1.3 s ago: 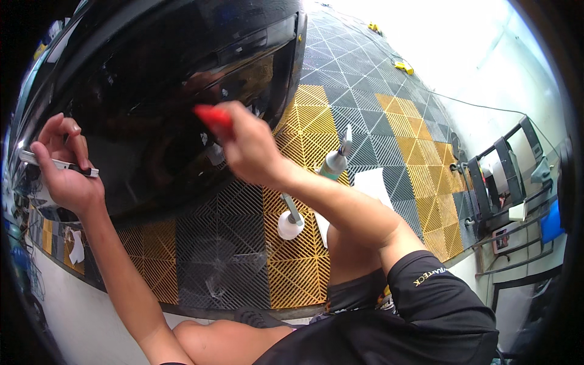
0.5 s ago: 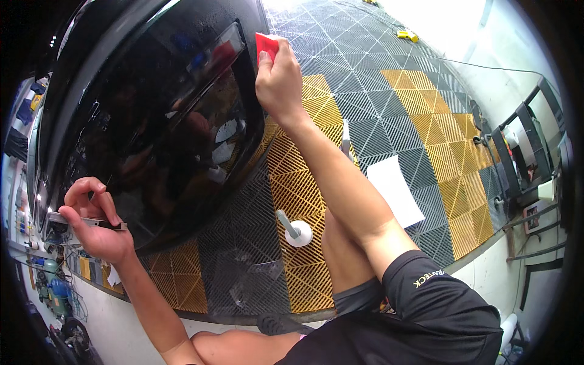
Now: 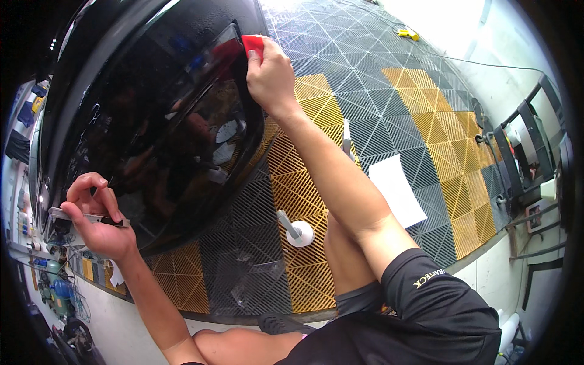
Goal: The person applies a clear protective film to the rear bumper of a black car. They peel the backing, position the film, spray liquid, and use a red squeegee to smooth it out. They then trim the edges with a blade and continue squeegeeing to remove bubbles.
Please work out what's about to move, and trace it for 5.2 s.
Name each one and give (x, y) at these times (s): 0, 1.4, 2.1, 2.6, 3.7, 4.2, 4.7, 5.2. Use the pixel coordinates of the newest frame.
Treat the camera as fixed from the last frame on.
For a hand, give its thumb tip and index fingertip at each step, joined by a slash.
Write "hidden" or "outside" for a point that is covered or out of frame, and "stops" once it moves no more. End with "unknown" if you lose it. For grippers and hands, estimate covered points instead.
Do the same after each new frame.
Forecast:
red squeegee: (253, 47) (268, 65) (406, 183) (399, 199) (398, 207) (398, 206) (383, 146) (243, 35)
silver utility knife: (90, 218) (95, 221) (219, 95) (220, 79) (225, 87) (220, 85) (195, 182) (155, 308)
left hand: (61, 208)/(91, 178) (67, 210)/(97, 181) (203, 108)/(218, 61) (200, 86)/(221, 49) (205, 87)/(227, 57) (202, 91)/(221, 54) (187, 197)/(192, 134) (155, 301)/(135, 260)
right hand: (252, 47)/(251, 39) (269, 58)/(268, 56) (408, 176)/(405, 175) (401, 191)/(398, 191) (399, 202)/(394, 199) (400, 202)/(395, 199) (380, 151)/(373, 137) (245, 38)/(241, 35)

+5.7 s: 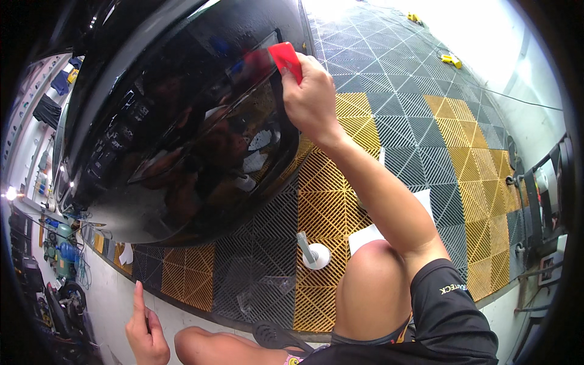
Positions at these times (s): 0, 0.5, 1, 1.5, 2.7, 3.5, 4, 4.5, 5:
red squeegee: (287, 62) (290, 54) (259, 93) (296, 50) (201, 157) (170, 233) (189, 276) (181, 291) (239, 284)
silver utility knife: (148, 322) (149, 320) (146, 322) (148, 323) (148, 320) (144, 322) (157, 298) (147, 294) (232, 245)
left hand: (149, 314)/(132, 280) (150, 314)/(135, 279) (149, 315)/(136, 282) (150, 317)/(133, 284) (150, 315)/(134, 282) (147, 314)/(131, 284) (182, 287)/(172, 276) (175, 292)/(169, 286) (240, 247)/(250, 254)
right hand: (288, 60)/(285, 51) (291, 53)/(288, 50) (273, 96)/(253, 79) (308, 56)/(294, 38) (239, 141)/(219, 114) (195, 240)/(177, 225) (204, 280)/(199, 271) (210, 240)/(203, 215) (352, 155)/(344, 154)

